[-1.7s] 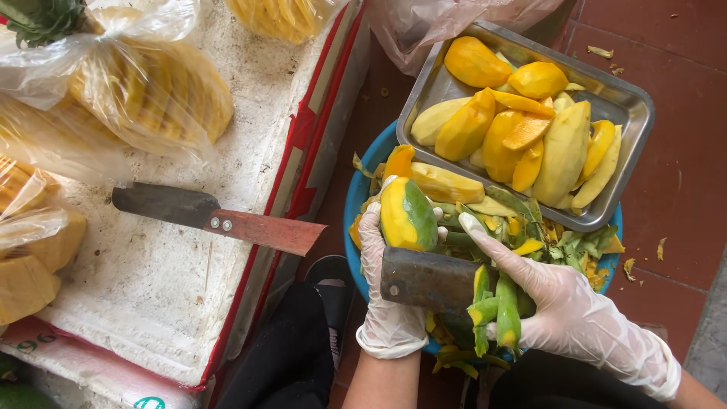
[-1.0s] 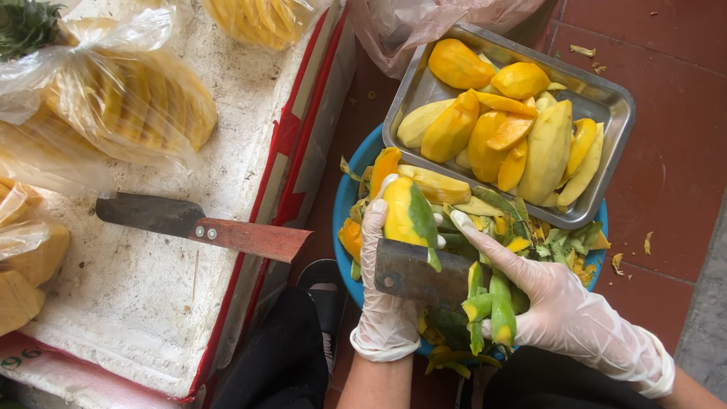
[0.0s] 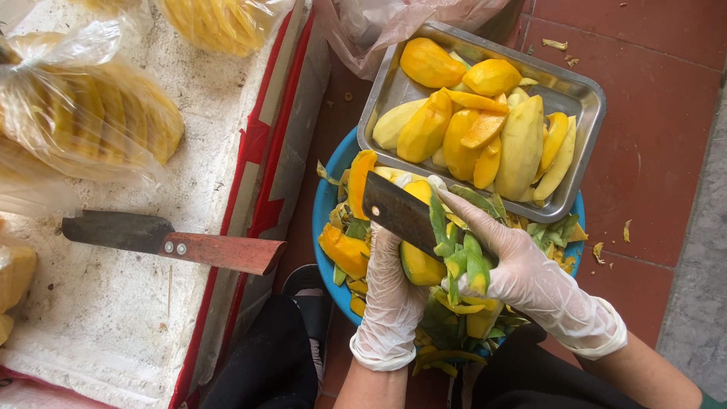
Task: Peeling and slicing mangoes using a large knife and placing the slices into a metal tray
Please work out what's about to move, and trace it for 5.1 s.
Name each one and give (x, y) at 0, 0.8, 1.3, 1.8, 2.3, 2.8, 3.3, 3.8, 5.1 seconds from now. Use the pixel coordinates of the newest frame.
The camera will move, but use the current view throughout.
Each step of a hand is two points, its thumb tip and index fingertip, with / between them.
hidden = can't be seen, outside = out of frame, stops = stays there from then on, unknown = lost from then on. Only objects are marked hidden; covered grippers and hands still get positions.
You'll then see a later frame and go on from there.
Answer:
partly peeled green and yellow mango: (421, 236) (397, 219) (405, 228) (388, 219) (400, 222) (399, 221) (413, 219) (419, 219) (436, 248)
large cleaver with rectangular blade: (429, 227) (442, 271) (465, 226) (447, 283) (441, 274) (446, 277) (436, 244) (463, 262) (454, 213)
left hand: (396, 222)/(409, 196) (372, 217)/(379, 181) (380, 217)/(388, 184) (356, 211)/(370, 187) (374, 214)/(384, 190) (378, 215)/(384, 180) (391, 226)/(399, 181) (398, 213)/(403, 178) (419, 227)/(430, 196)
right hand: (444, 296)/(435, 196) (477, 325)/(463, 226) (484, 291)/(476, 191) (487, 331)/(469, 234) (479, 325)/(462, 225) (483, 331)/(455, 229) (460, 304)/(448, 206) (486, 323)/(466, 211) (474, 282)/(469, 184)

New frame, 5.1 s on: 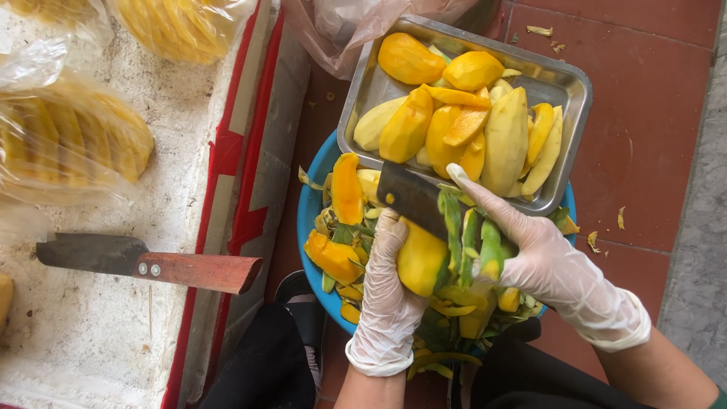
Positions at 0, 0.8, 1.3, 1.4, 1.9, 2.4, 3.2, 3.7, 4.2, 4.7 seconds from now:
partly peeled green and yellow mango: (423, 250) (435, 264) (388, 224) (386, 223) (389, 225) (384, 222) (376, 215) (416, 254) (455, 303) (393, 294)
large cleaver with rectangular blade: (441, 212) (456, 210) (441, 297) (444, 289) (437, 271) (437, 269) (438, 258) (431, 233) (468, 236) (491, 289)
left hand: (403, 229)/(415, 196) (411, 259)/(442, 213) (356, 210)/(367, 182) (351, 209)/(366, 187) (360, 210)/(379, 193) (360, 217)/(366, 181) (360, 220)/(353, 177) (395, 246)/(398, 197) (436, 296)/(442, 236) (373, 286)/(358, 248)
right hand: (463, 283)/(455, 180) (489, 277)/(456, 192) (485, 347)/(459, 241) (503, 338)/(465, 236) (483, 317)/(466, 217) (474, 321)/(463, 217) (468, 321)/(453, 218) (458, 308)/(436, 199) (513, 312)/(462, 215) (520, 334)/(460, 280)

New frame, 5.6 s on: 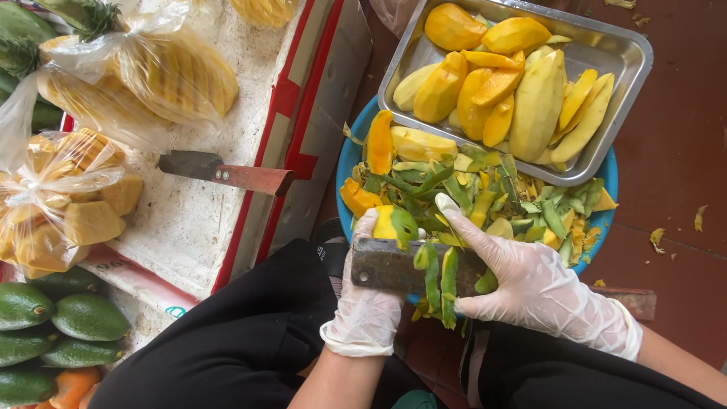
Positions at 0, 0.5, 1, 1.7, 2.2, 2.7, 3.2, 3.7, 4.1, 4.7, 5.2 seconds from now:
partly peeled green and yellow mango: (393, 229) (382, 223) (383, 223) (396, 219) (403, 233) (404, 242) (431, 260) (389, 226) stops
large cleaver with rectangular blade: (437, 270) (444, 276) (447, 273) (445, 259) (454, 258) (459, 256) (466, 215) (455, 286) (458, 278) stops
left hand: (369, 216)/(394, 208) (357, 211)/(375, 198) (363, 217)/(369, 190) (374, 218)/(383, 186) (379, 222)/(395, 204) (385, 229)/(397, 213) (413, 245)/(444, 213) (367, 204)/(393, 204) (366, 208)/(384, 207) (367, 208)/(383, 207) (370, 213)/(381, 199)
right hand: (468, 309)/(449, 209) (480, 315)/(454, 218) (476, 312)/(452, 217) (473, 302)/(449, 208) (470, 297)/(455, 211) (471, 299)/(456, 213) (498, 254)/(464, 194) (484, 322)/(457, 224) (492, 317)/(468, 218) (487, 315)/(460, 219) (483, 316)/(461, 221)

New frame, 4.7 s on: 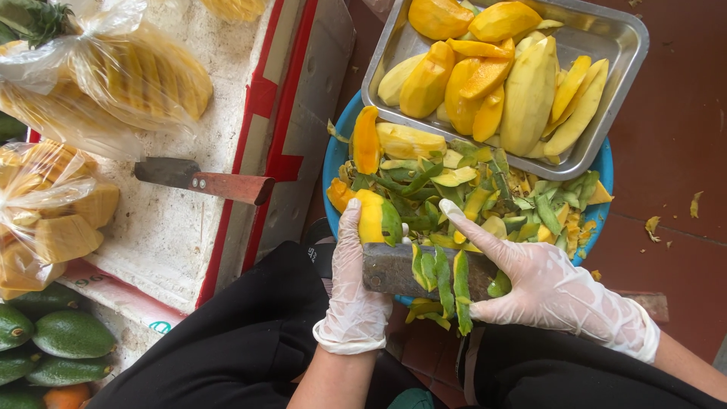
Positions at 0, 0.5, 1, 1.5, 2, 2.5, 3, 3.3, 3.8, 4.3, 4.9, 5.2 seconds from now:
partly peeled green and yellow mango: (377, 223) (378, 224) (394, 222) (399, 232) (416, 249) (433, 265) (395, 223) (390, 225) (390, 228) (401, 228) (407, 226) (401, 221)
large cleaver with rectangular blade: (446, 274) (447, 274) (441, 262) (455, 261) (453, 247) (456, 209) (459, 292) (458, 281) (460, 279) (455, 273) (457, 260) (458, 266)
left hand: (353, 206)/(372, 203) (356, 211)/(369, 195) (369, 219)/(381, 197) (377, 222)/(388, 200) (397, 231)/(423, 218) (416, 244)/(445, 219) (365, 204)/(391, 184) (366, 204)/(397, 205) (365, 204)/(392, 208) (385, 211)/(404, 209) (398, 220)/(401, 203) (385, 214)/(387, 190)
right hand: (482, 312)/(452, 213) (477, 314)/(453, 215) (476, 307)/(445, 210) (472, 308)/(454, 217) (474, 296)/(453, 206) (487, 255)/(453, 186) (486, 326)/(462, 226) (494, 317)/(468, 219) (496, 316)/(473, 218) (492, 308)/(469, 208) (480, 298)/(469, 195) (491, 307)/(475, 202)

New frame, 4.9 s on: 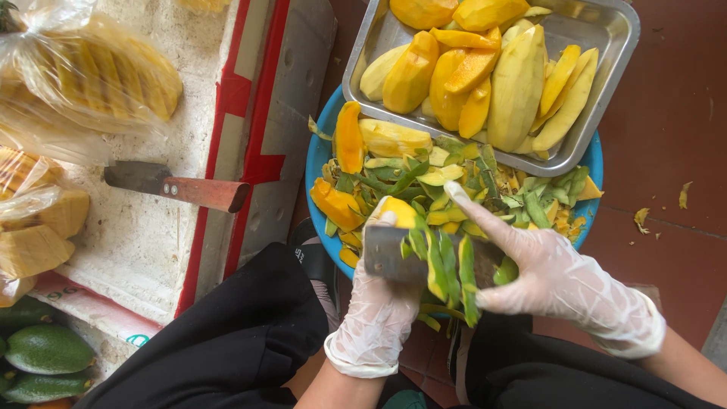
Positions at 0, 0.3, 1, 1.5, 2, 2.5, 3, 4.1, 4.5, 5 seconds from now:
partly peeled green and yellow mango: (396, 227) (391, 223) (416, 241) (383, 223) (385, 227) (387, 228) (386, 231) (394, 232) (403, 229) (406, 224)
large cleaver with rectangular blade: (449, 260) (450, 266) (445, 231) (459, 291) (463, 285) (460, 281) (460, 281) (468, 293) (459, 278) (454, 270)
left hand: (387, 223)/(390, 203) (373, 217)/(375, 190) (400, 233)/(397, 200) (353, 203)/(394, 201) (359, 203)/(400, 203) (364, 205)/(403, 203) (364, 207)/(407, 212) (369, 206)/(411, 216) (377, 211)/(405, 212) (379, 216)/(404, 213)
right hand: (473, 299)/(460, 193) (484, 308)/(466, 200) (464, 278)/(447, 188) (485, 328)/(463, 224) (494, 325)/(474, 222) (488, 316)/(476, 216) (492, 317)/(473, 217) (502, 331)/(476, 219) (495, 318)/(471, 210) (492, 316)/(462, 210)

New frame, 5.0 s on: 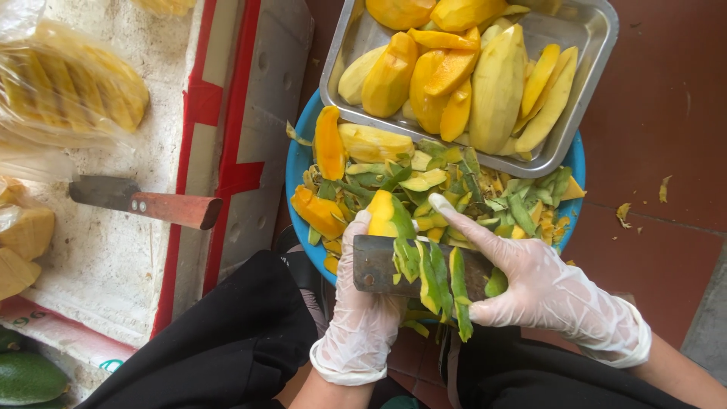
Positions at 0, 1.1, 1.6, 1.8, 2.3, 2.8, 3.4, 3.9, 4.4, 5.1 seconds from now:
partly peeled green and yellow mango: (389, 225) (402, 253) (383, 265) (364, 229) (375, 238) (354, 228) (361, 236) (363, 232) (363, 231) (371, 243)
large cleaver with rectangular blade: (438, 270) (433, 245) (431, 237) (437, 281) (438, 216) (446, 298) (435, 289) (424, 276) (419, 267) (431, 256)
left hand: (360, 217)/(386, 213) (379, 239)/(401, 217) (362, 239)/(381, 219) (336, 226)/(353, 199) (349, 228)/(357, 195) (321, 211)/(345, 184) (332, 216)/(375, 211) (337, 221)/(358, 200) (330, 239)/(349, 197) (344, 231)/(351, 198)
right hand: (477, 315)/(445, 208) (449, 294)/(429, 202) (464, 299)/(440, 200) (475, 324)/(442, 211) (464, 280)/(449, 173) (490, 333)/(446, 225) (467, 322)/(445, 221) (460, 314)/(432, 212) (450, 310)/(419, 205) (443, 311)/(432, 207)

